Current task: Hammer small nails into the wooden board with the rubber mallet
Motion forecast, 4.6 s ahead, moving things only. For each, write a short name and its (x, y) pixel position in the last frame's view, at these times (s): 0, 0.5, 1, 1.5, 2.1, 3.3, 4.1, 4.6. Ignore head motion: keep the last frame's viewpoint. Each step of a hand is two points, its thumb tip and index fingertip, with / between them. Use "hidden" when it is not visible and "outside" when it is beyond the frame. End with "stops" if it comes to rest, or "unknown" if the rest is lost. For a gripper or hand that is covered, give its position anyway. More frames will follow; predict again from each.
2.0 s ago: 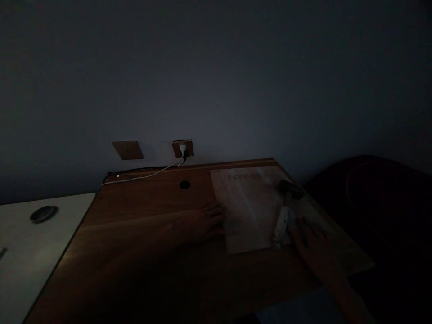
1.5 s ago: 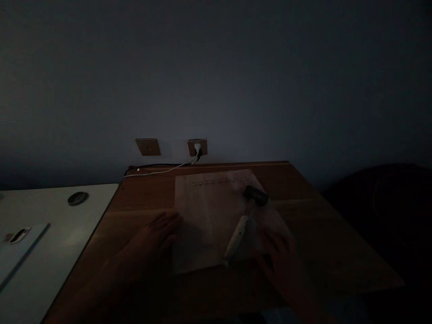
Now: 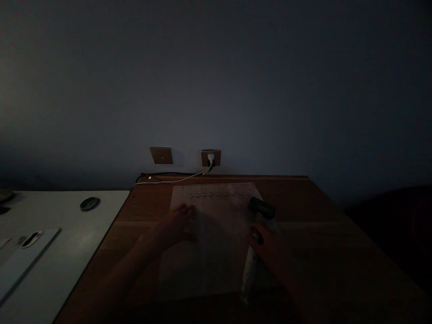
left hand: (193, 240)/(197, 212) (196, 185)/(200, 180) (188, 194)/(192, 191) (187, 195)/(191, 194) (187, 196)/(191, 195) (193, 194)/(195, 193) stops
right hand: (248, 233)/(246, 231) (247, 181)/(247, 181) (242, 184)/(241, 186) (244, 188)/(243, 190) (244, 192)/(244, 194) stops

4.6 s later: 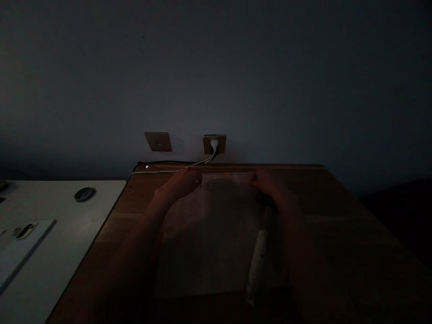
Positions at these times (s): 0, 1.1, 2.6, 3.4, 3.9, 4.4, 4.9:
left hand: (196, 182)/(200, 183) (197, 184)/(201, 186) (197, 185)/(203, 187) (203, 186)/(201, 187) (198, 184)/(200, 187) (201, 183)/(206, 187) (204, 185)/(209, 187)
right hand: (251, 184)/(251, 185) (244, 184)/(242, 185) (242, 183)/(239, 185) (242, 183)/(238, 184) (238, 184)/(234, 185) (235, 185)/(231, 186) (234, 184)/(231, 185)

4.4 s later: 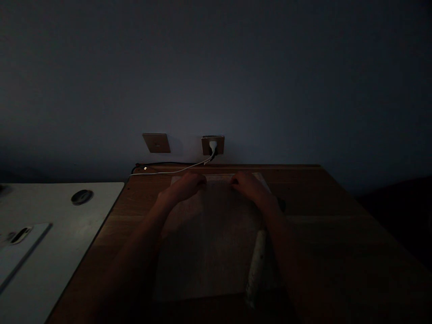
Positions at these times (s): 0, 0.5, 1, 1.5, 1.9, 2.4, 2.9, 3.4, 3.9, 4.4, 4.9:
right hand: (234, 186)/(230, 187) (233, 185)/(230, 186) (232, 186)/(228, 186) (233, 185)/(226, 185) (229, 185)/(222, 185) (224, 184)/(220, 186) (226, 186)/(218, 187) (225, 186)/(215, 186) (218, 185)/(212, 185) (220, 185)/(210, 184) (225, 175)/(218, 174)

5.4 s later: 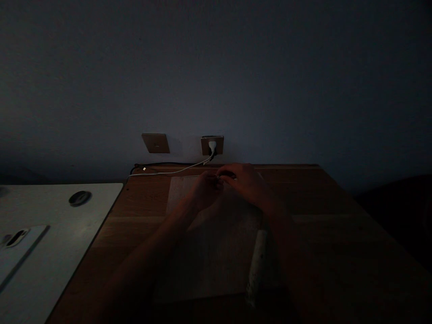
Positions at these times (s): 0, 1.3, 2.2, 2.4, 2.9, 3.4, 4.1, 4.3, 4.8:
bunch of small nails: (217, 181) (211, 184) (198, 190) (199, 194) (203, 206) (195, 204) hidden hidden hidden
left hand: (217, 176)/(219, 174) (211, 172)/(209, 175) (204, 179)/(201, 176) (206, 188)/(207, 181) (203, 191)/(203, 191) (200, 195)/(197, 196) (227, 198)/(223, 204) (228, 200)/(225, 201) (229, 200)/(228, 204)
right hand: (221, 178)/(213, 177) (235, 159)/(227, 158) (233, 160)/(226, 158) (233, 161)/(225, 158) (232, 161)/(225, 158) stops

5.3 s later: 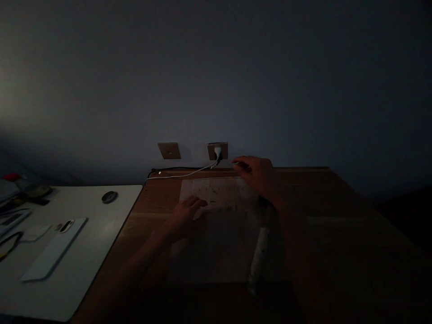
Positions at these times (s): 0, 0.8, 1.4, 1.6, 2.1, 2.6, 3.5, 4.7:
light wooden board: (226, 223) (226, 223) (226, 223) (226, 223) (226, 223) (229, 225) (176, 225) (230, 231)
rubber mallet with black head and white handle: (263, 230) (263, 230) (263, 230) (263, 230) (263, 230) (264, 232) (200, 233) (267, 245)
bunch of small nails: (221, 203) (227, 202) (226, 201) (226, 201) (224, 205) (225, 206) (180, 215) (226, 213)
left hand: (206, 214)/(209, 209) (208, 211)/(217, 202) (217, 208)/(227, 201) (220, 212)/(226, 202) (202, 217)/(207, 208) (174, 261)/(176, 238) (124, 245)/(121, 237) (172, 253)/(176, 242)
right hand: (234, 166)/(229, 163) (247, 219)/(237, 200) (240, 208)/(230, 200) (235, 207)/(223, 194) (246, 207)/(240, 199) (295, 252)/(295, 241) (236, 261)/(233, 249) (307, 267)/(303, 261)

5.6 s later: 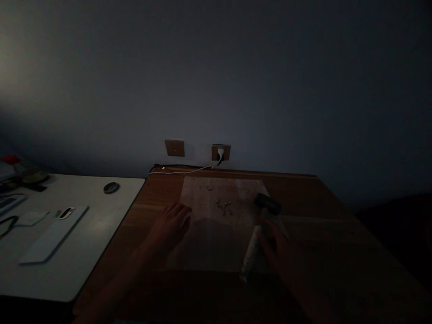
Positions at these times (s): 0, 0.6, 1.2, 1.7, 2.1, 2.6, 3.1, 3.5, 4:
rubber mallet with black head and white handle: (257, 229) (273, 234) (272, 208) (268, 209) (270, 210) (270, 209) (270, 209) (270, 209) (276, 206)
small nail: (210, 189) (211, 185) (240, 183) (248, 185) stops
left hand: (186, 217)/(192, 213) (210, 186)/(212, 184) (236, 186)/(241, 184) (246, 187)/(250, 185) (245, 188)/(251, 187) (246, 188)/(251, 187) (246, 188)/(251, 186) (248, 190)/(252, 188) (248, 192)/(252, 184)
right hand: (261, 232)/(261, 222) (265, 224)/(275, 212) (264, 199)/(260, 193) (262, 200)/(263, 190) (263, 201)/(264, 190) (263, 200)/(264, 190) (263, 201)/(264, 190) (262, 201)/(264, 190) (268, 199)/(269, 189)

